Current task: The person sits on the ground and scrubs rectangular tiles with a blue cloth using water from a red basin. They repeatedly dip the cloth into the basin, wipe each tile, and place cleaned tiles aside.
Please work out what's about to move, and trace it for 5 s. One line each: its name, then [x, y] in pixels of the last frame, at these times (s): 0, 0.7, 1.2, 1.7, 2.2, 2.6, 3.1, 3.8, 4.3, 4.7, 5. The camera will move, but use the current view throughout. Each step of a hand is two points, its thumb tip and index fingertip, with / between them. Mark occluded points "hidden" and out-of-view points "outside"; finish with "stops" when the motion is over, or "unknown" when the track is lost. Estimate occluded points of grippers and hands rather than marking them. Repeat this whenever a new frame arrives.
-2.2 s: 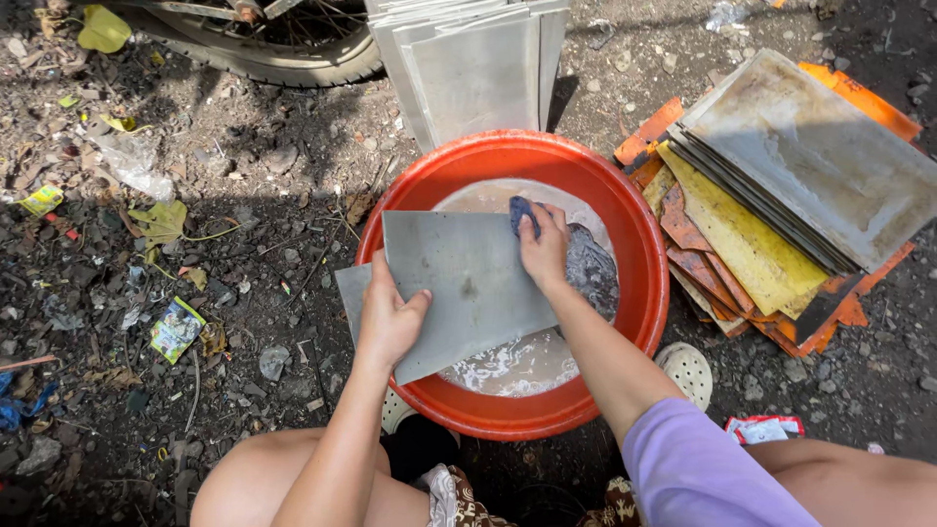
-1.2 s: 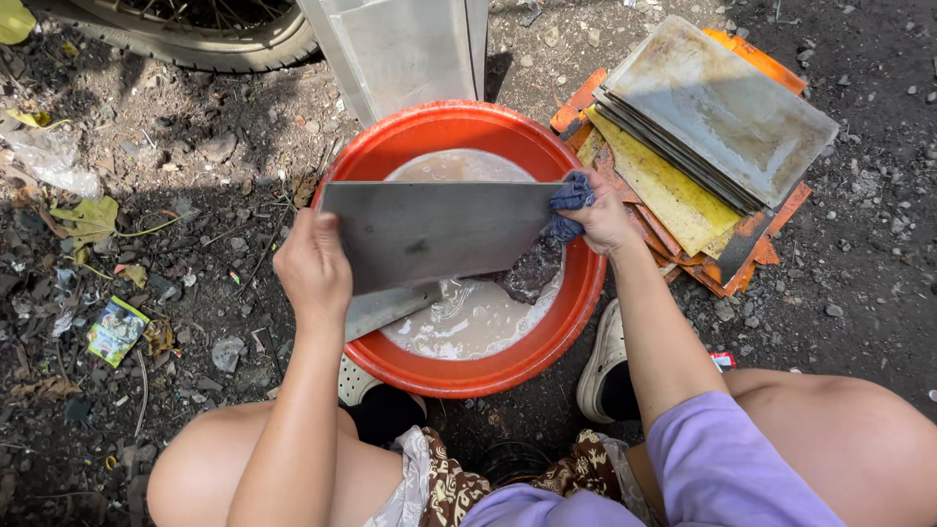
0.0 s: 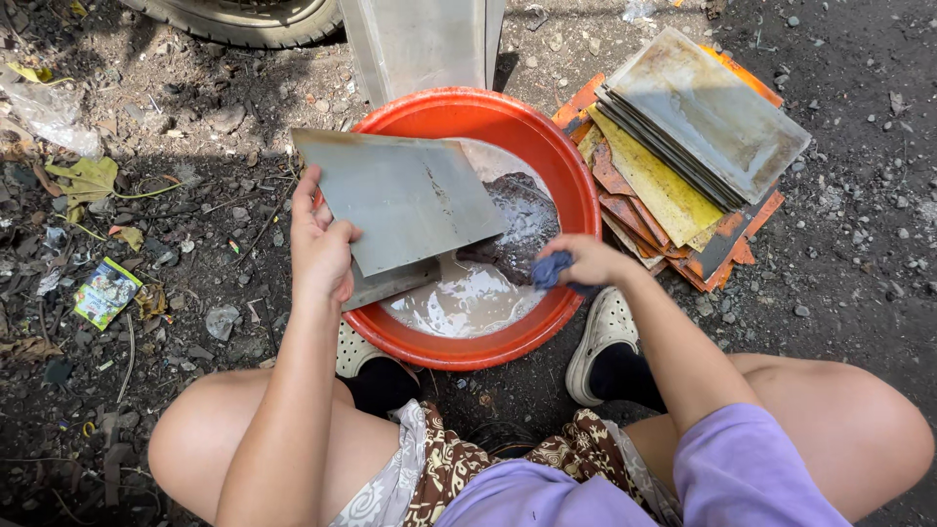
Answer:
gray rectangular tile with rusty edge: [403, 198] [417, 216] [416, 214] [424, 212] [424, 214] [427, 215] [447, 208] [434, 211] [429, 222] [431, 215] [429, 209]
blue cloth: [552, 269] [529, 262] [507, 255] [422, 230] [424, 234] [460, 189] [414, 138] [509, 207] [470, 233] [401, 206] [502, 213]
left hand: [351, 231]/[314, 170] [370, 239]/[355, 200] [363, 197]/[366, 193] [372, 205]/[368, 191] [379, 206]/[362, 184] [395, 231]/[358, 174] [407, 222]/[373, 143] [398, 228]/[360, 167] [379, 215]/[352, 173] stops
right hand: [559, 285]/[542, 265] [486, 329]/[480, 311] [526, 265]/[522, 249] [427, 254]/[418, 223] [432, 255]/[428, 231] [458, 195]/[469, 166] [403, 129]/[416, 102] [500, 216]/[505, 197] [479, 248]/[478, 224] [414, 232]/[411, 207] [502, 222]/[504, 202]

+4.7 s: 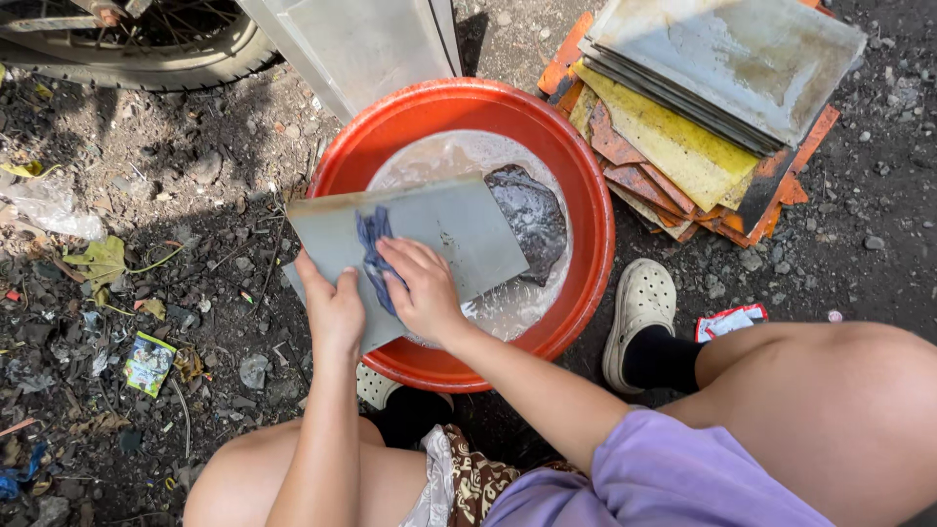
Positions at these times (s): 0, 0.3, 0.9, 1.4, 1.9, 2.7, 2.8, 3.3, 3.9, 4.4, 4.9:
gray rectangular tile with rusty edge: [410, 256] [407, 254] [407, 260] [419, 274] [413, 260] [473, 172] [476, 155] [427, 229] [408, 266] [421, 274] [411, 276]
blue cloth: [378, 252] [495, 224] [496, 202] [376, 279] [527, 265] [581, 230] [560, 229] [459, 314] [420, 236] [407, 239] [508, 214]
left hand: [349, 271]/[311, 237] [356, 267]/[307, 233] [350, 274]/[309, 238] [348, 282]/[313, 255] [338, 266]/[324, 243] [416, 235]/[393, 220] [442, 214]/[440, 196] [398, 216]/[413, 198] [353, 275]/[334, 262] [378, 292]/[340, 285] [365, 291]/[334, 286]
right hand: [397, 276]/[389, 249] [497, 235]/[496, 211] [508, 223]/[491, 197] [401, 309]/[386, 286] [541, 263]/[537, 245] [556, 198]/[552, 174] [531, 202]/[536, 175] [433, 320]/[449, 280] [443, 263]/[432, 241] [394, 268]/[386, 242] [512, 253]/[506, 234]

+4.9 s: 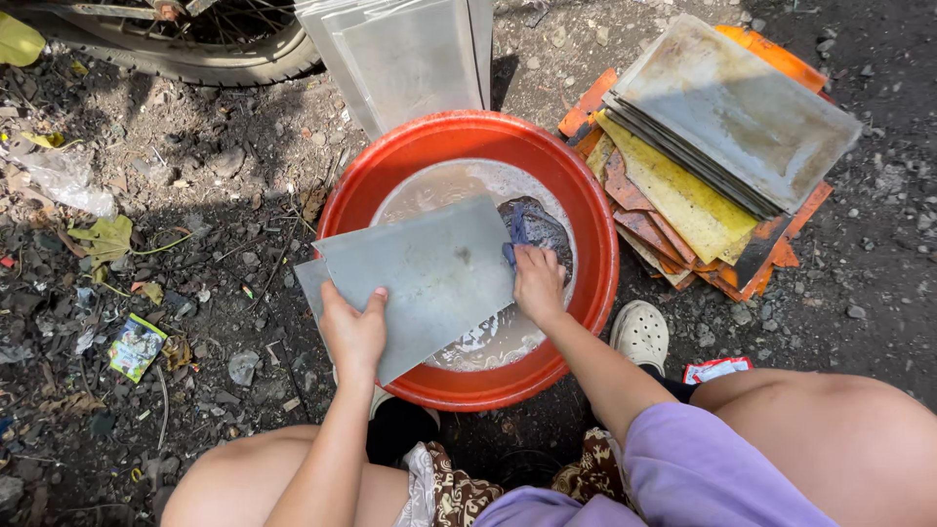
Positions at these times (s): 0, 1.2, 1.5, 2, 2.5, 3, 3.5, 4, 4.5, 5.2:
gray rectangular tile with rusty edge: [422, 285] [388, 56] [392, 68] [413, 70] stops
dark gray rectangular tile: [310, 285] [310, 285] [310, 285] [310, 285] [310, 285] [310, 285] [364, 300] [300, 318] [391, 299] [432, 267]
blue cloth: [520, 234] [559, 280] [556, 281] [555, 270] [557, 278] [554, 278] [516, 343] [472, 371] [505, 344] [587, 254]
left hand: [379, 296]/[350, 288] [363, 8]/outside [379, 28]/[391, 9] [396, 284]/[387, 265] [466, 347]/[466, 342] [374, 305]/[366, 294] [338, 304]/[316, 302] [254, 318]/[232, 316] [328, 282]/[310, 278] [352, 208]/[332, 214]
right hand: [520, 272]/[515, 253] [514, 337]/[529, 269] [509, 330]/[525, 264] [515, 333]/[528, 266] [515, 337]/[529, 266] [543, 336]/[526, 269] [484, 365]/[471, 358] [504, 376]/[476, 354] [514, 346]/[506, 349] [592, 237]/[594, 231]

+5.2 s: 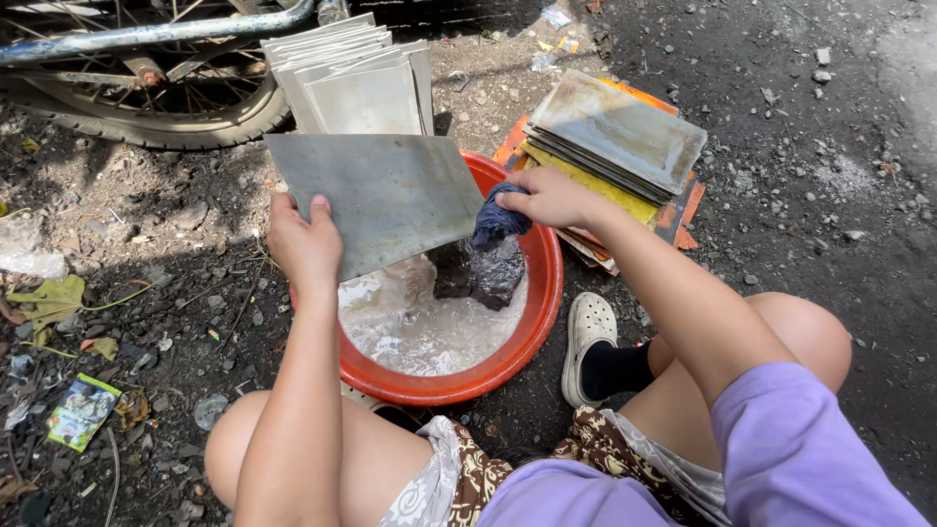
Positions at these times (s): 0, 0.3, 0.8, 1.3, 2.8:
dark gray rectangular tile: [381, 198] [343, 181] [424, 249] [431, 230] [447, 189]
blue cloth: [499, 217] [502, 194] [425, 201] [444, 258] [376, 195]
left hand: [318, 194]/[302, 201] [301, 186]/[282, 186] [376, 242]/[363, 238] [373, 264]/[355, 254] [390, 248]/[358, 222]
right hand: [499, 200]/[502, 201] [507, 180]/[511, 167] [445, 192]/[439, 171] [447, 263]/[454, 234] [388, 205]/[388, 179]

